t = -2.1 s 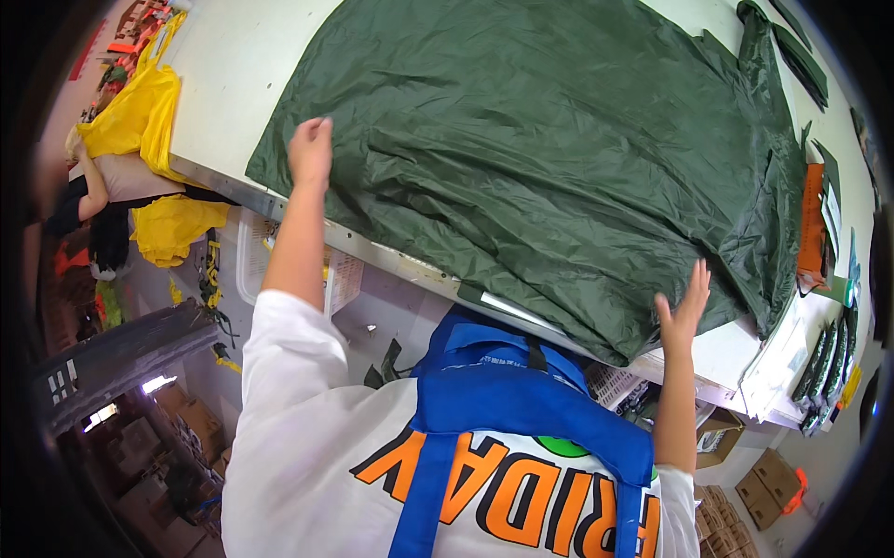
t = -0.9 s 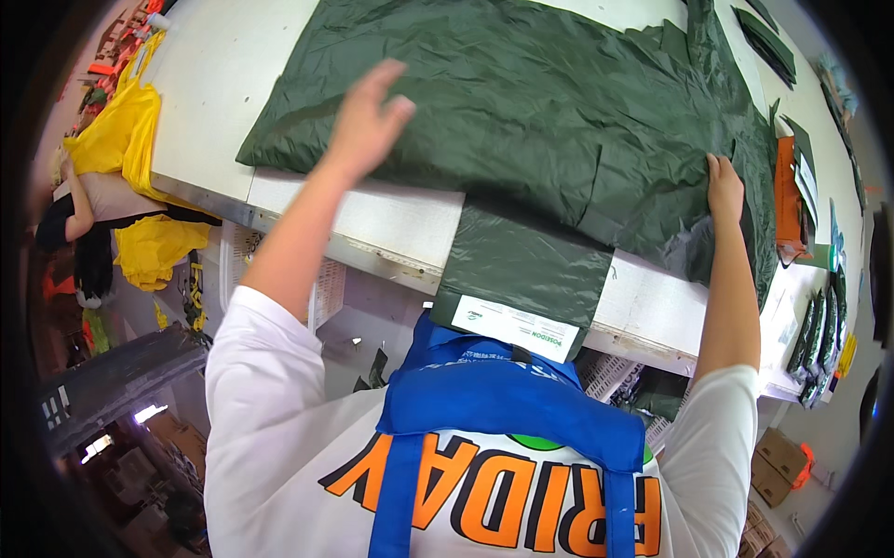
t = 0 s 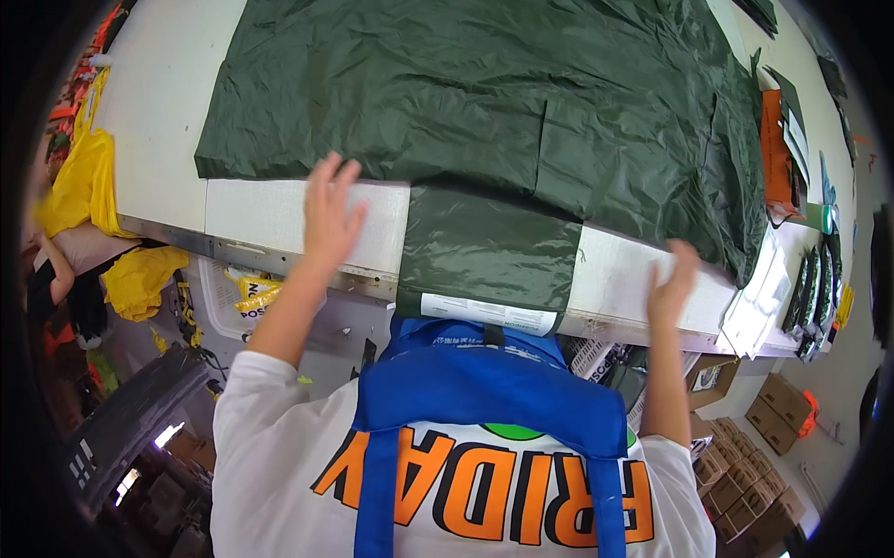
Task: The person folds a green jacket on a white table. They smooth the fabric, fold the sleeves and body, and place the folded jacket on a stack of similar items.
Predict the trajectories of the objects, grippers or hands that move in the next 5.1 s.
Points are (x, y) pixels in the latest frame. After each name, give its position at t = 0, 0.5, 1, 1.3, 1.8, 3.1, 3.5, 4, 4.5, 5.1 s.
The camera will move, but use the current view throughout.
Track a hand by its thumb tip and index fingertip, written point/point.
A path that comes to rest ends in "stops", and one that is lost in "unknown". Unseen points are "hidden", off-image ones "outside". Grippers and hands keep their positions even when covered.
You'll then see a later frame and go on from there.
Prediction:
dark green jacket: (489, 105) (482, 94) (497, 97) (499, 65) (458, 117) (523, 187) (548, 198) (535, 172) (529, 148) (547, 125)
green pouch with white label: (489, 258) (479, 250) (472, 251) (449, 238) (478, 245) hidden hidden hidden hidden hidden
left hand: (365, 204)/(351, 163) (383, 134)/(384, 130) (369, 155)/(369, 148) (372, 63)/(378, 61) (316, 206)/(333, 197) (397, 169)/(400, 135) (381, 165)/(386, 133) (442, 151)/(447, 109) (634, 152)/(646, 118) (641, 155)/(644, 113)
right hand: (654, 262)/(672, 245) (499, 249)/(508, 206) (501, 247)/(516, 204) (462, 227)/(468, 187) (590, 265)/(597, 247) (701, 314)/(713, 297) (700, 321)/(695, 313) (721, 248)/(719, 237) (702, 46)/(707, 51) (634, 24)/(617, 18)

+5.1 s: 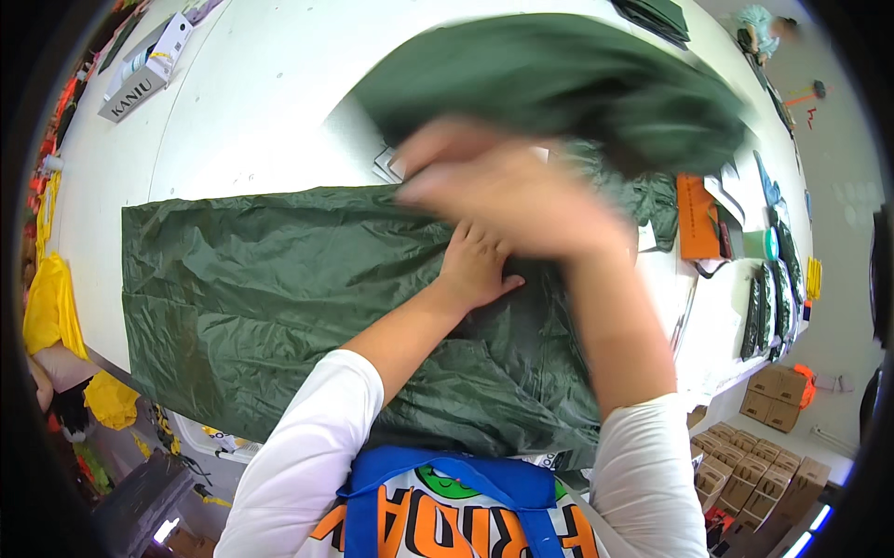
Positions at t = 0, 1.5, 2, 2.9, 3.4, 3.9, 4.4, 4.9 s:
dark green jacket: (391, 300) (325, 328) (287, 358) (319, 318) (293, 326) (283, 336) (270, 347) (262, 351)
left hand: (520, 280)/(520, 227) (237, 257)/(212, 254) (240, 332)/(215, 286) (210, 273)/(212, 266) (248, 262)/(236, 251) (226, 256)/(217, 222) (225, 250)/(237, 257) (203, 267)/(215, 271)
right hand: (433, 189)/(418, 180) (500, 305)/(507, 267) (309, 304)/(330, 241) (458, 234)/(472, 194) (250, 264)/(265, 234) (271, 236)/(273, 233) (259, 232)/(256, 243) (252, 242)/(261, 239)

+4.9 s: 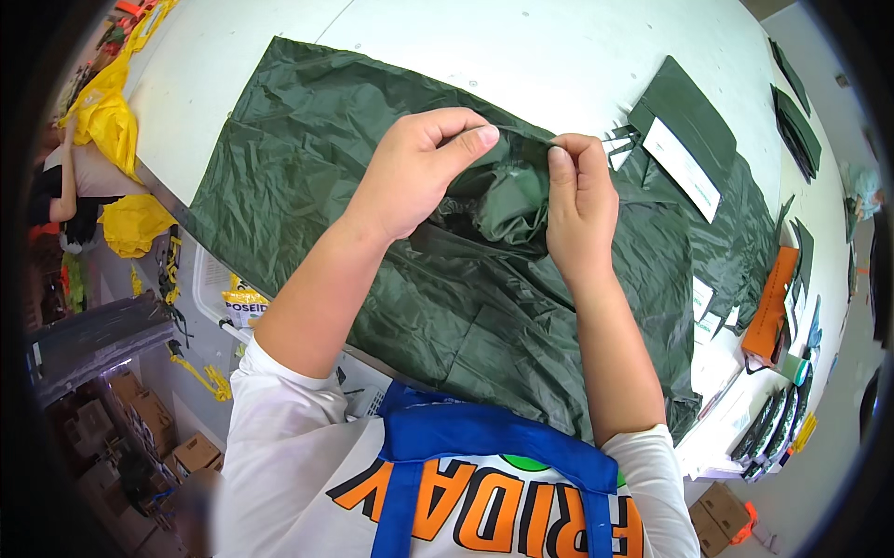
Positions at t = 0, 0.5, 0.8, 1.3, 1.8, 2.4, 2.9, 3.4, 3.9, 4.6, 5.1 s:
dark green jacket: (454, 251) (455, 217) (445, 226) (446, 229) (447, 229) (398, 296) (496, 344) (481, 315) (425, 282) (400, 279) (624, 427)
left hand: (494, 137)/(492, 148) (396, 120)/(402, 113) (402, 89)/(390, 77) (375, 97)/(377, 89) (416, 93)/(428, 71) (292, 292)/(294, 285) (372, 284)/(372, 242) (381, 280)/(384, 238) (392, 294)/(391, 250) (249, 245)/(254, 231) unknown
right hand: (554, 151)/(555, 153) (638, 189)/(654, 172) (657, 223)/(661, 221) (653, 205)/(660, 211) (656, 209)/(664, 205) (589, 444)/(589, 437) (685, 396)/(701, 369) (701, 382)/(712, 358) (599, 407)/(580, 378) (464, 377)/(513, 333) (469, 358)/(498, 334)

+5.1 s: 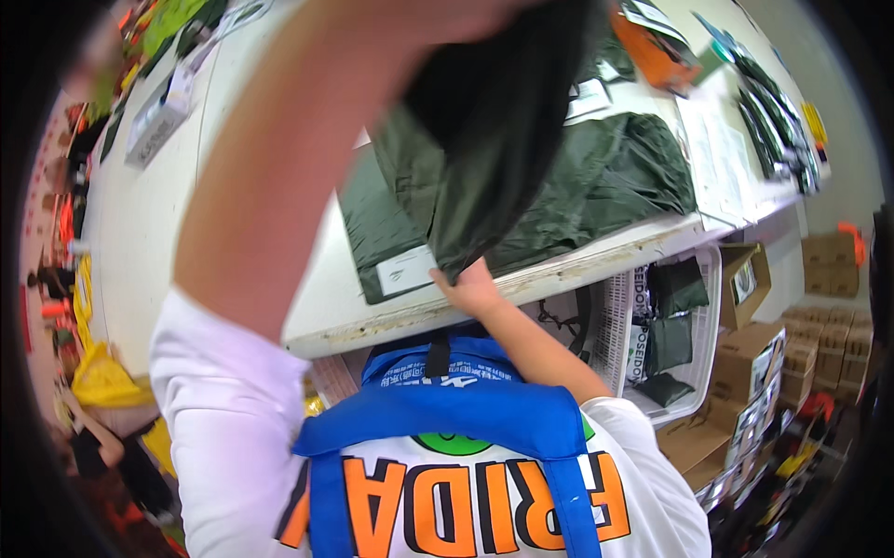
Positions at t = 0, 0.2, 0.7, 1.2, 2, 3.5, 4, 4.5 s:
dark green jacket: (510, 160) (610, 135) (577, 179) (582, 180) (585, 194) (624, 190) (598, 195) (569, 191)
left hand: outside (716, 203)/(727, 136) (489, 279)/(496, 224) (467, 288)/(485, 248) (486, 221)/(484, 210) (657, 119)/(655, 115) (577, 148)/(586, 115) (449, 289)/(447, 235)
right hand: (433, 274)/(440, 241) (430, 280)/(432, 250) (455, 318)/(454, 305) (710, 182)/(726, 177) (711, 216)/(708, 216) (703, 237)/(696, 239) (669, 163)/(676, 173) (687, 159)/(689, 171)

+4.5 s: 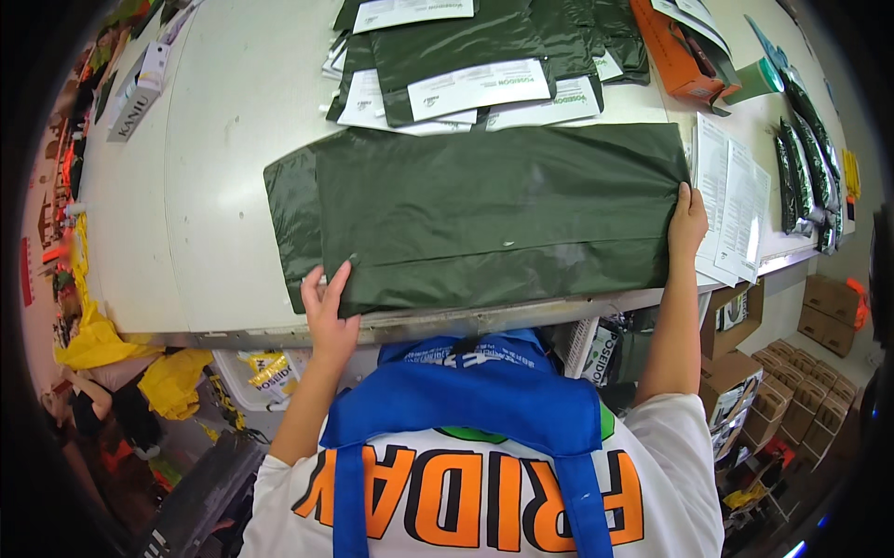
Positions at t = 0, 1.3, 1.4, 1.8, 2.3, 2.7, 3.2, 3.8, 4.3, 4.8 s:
dark green jacket: (503, 216) (623, 201) (621, 204) (610, 204) (573, 145) (562, 143) (518, 152) (531, 144) (579, 145) (552, 146)
left hand: (359, 311)/(353, 263) (556, 214)/(541, 187) (550, 216)/(530, 187) (555, 218)/(547, 204) (455, 162)/(494, 164) (328, 294)/(330, 281) (272, 381)/(241, 371) (282, 304)/(240, 284) (270, 278)/(228, 264) (468, 259)/(467, 232)
right hand: (679, 186)/(679, 199) (587, 222)/(582, 197) (556, 279)/(560, 247) (681, 215)/(675, 214) (648, 204)/(652, 181) (640, 162)/(684, 141) (454, 173)/(467, 122) (509, 153)/(536, 112) (633, 178)/(660, 168) (628, 160)/(641, 164)

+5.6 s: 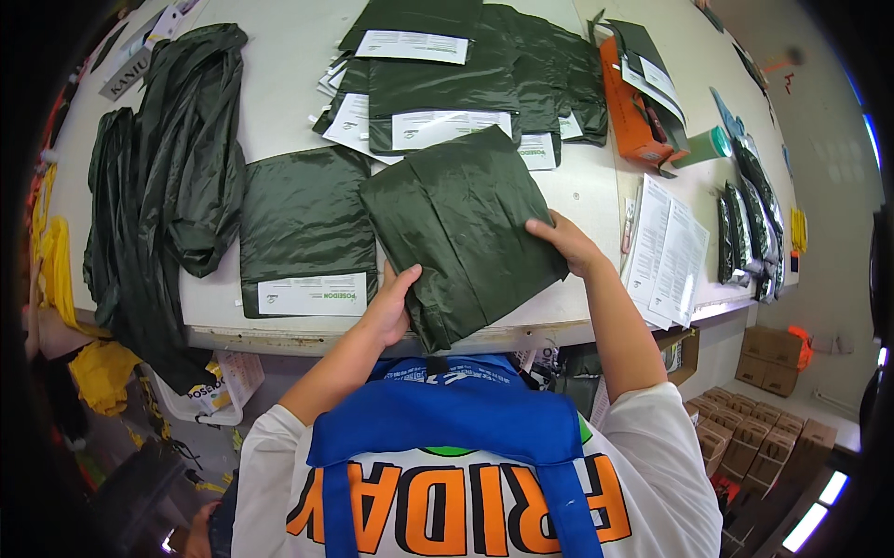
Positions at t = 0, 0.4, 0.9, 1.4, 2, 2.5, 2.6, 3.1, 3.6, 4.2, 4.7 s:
dark green jacket: (464, 234) (450, 257) (420, 261) (403, 328) (429, 299) (469, 257) (462, 262) (410, 301) (429, 295) (422, 330) (424, 298)
green pouch with white label: (307, 233) (307, 233) (307, 233) (307, 233) (303, 238) (339, 240) (340, 232) (327, 223) (314, 244) (322, 245) (396, 164)
left hand: (418, 267)/(407, 246) (416, 291)/(415, 272) (449, 283)/(464, 279) (362, 281)/(356, 245) (255, 268)/(227, 257) (329, 290)/(316, 264) (333, 288)/(334, 263) (322, 277)/(331, 258) (384, 313)/(379, 309) (423, 283)/(423, 279) (373, 283)/(353, 239)
right hand: (526, 225)/(531, 216) (500, 253)/(498, 220) (450, 335)/(462, 248) (464, 352)/(422, 290) (488, 331)/(479, 272) (514, 292)/(514, 236) (511, 291)/(507, 237) (454, 304)/(444, 258) (445, 292)/(451, 235) (424, 290)/(433, 273) (433, 262)/(446, 232)

